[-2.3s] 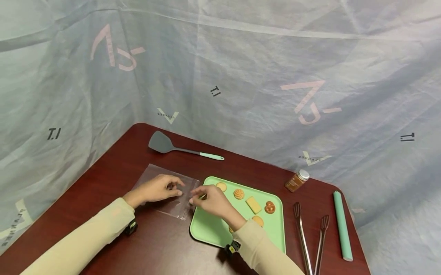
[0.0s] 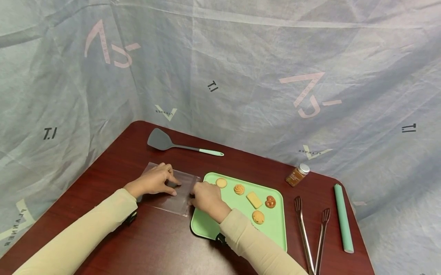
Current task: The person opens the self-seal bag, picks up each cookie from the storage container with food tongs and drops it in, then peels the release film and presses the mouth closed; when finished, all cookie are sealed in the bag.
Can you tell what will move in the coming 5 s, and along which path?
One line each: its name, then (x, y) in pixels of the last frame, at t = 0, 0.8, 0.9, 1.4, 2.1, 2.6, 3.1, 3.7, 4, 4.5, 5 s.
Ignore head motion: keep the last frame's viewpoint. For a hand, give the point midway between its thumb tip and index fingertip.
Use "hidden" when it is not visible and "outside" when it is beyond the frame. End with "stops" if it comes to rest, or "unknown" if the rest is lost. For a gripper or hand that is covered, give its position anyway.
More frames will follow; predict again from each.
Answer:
metal food tongs: (313, 238) (313, 238) (313, 238) (313, 238) (310, 233) (310, 234) (311, 233) (313, 230) (311, 226) (304, 223) (298, 222)
right hand: (194, 203) (194, 198) (200, 193) (301, 212) (311, 230) (317, 233) (317, 236) (319, 228) (316, 225) (307, 223) (303, 222)

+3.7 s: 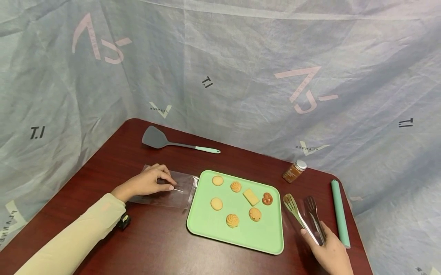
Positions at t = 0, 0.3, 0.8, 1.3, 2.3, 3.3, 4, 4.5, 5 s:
metal food tongs: (309, 227) (308, 223) (301, 220) (294, 220) (274, 209) (258, 201) (257, 201) (249, 196) (255, 201)
right hand: (316, 225) (312, 222) (304, 220) (299, 219) (277, 209) (262, 203) (260, 202) (254, 199) (258, 204)

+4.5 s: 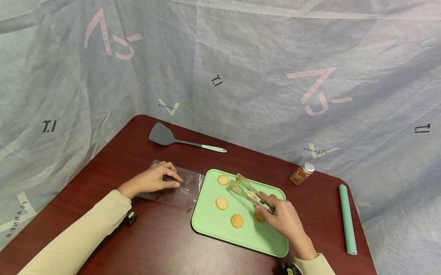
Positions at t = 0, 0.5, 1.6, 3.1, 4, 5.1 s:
metal food tongs: (256, 197) (262, 203) (244, 199) (192, 192) (213, 197) (297, 217)
small swirl cookie: (237, 183) (236, 190) (224, 187) (171, 188) (169, 192) (169, 192)
right hand: (260, 200) (264, 205) (249, 203) (198, 194) (220, 200) (302, 222)

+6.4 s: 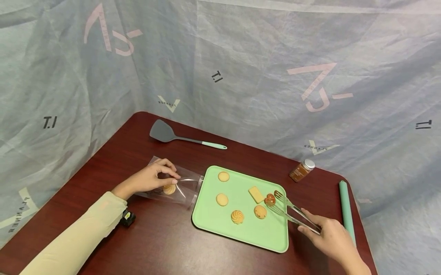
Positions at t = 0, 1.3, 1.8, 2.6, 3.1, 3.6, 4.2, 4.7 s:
metal food tongs: (297, 214) (295, 201) (294, 201) (295, 203) (295, 204) (284, 200) (245, 192) (217, 195)
brown pretzel-shaped cookie: (270, 199) (271, 192) (270, 192) (271, 192) (271, 192) (259, 189) (220, 185) (193, 191)
right hand: (302, 219) (302, 205) (301, 205) (301, 208) (301, 208) (290, 205) (253, 197) (225, 198)

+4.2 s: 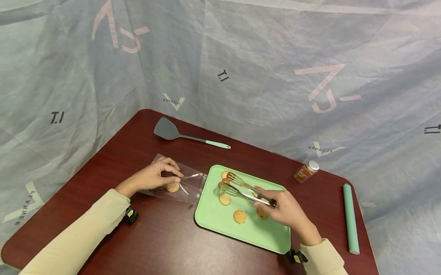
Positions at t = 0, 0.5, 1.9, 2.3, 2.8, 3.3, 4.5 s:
metal food tongs: (248, 192) (220, 195) (197, 186) (199, 187) (240, 196) (285, 212) (284, 211)
brown pretzel-shaped cookie: (224, 184) (196, 190) (176, 185) stops
right hand: (257, 197) (229, 198) (205, 188) (208, 189) (247, 201) (292, 217) (293, 217)

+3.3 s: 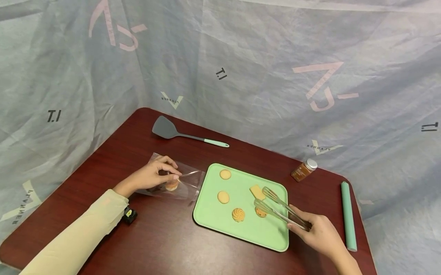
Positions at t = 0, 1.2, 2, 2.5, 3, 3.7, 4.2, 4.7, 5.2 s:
metal food tongs: (283, 210) (283, 209) (288, 207) (285, 206) (282, 204) (281, 204) (281, 205) (280, 205) (267, 203)
rectangular yellow biscuit: (258, 192) (258, 192) (260, 190) (260, 189) (259, 189) (258, 190) (258, 190) (256, 190) (241, 189)
right hand: (290, 215) (291, 215) (295, 212) (293, 211) (289, 209) (289, 210) (289, 210) (287, 210) (274, 208)

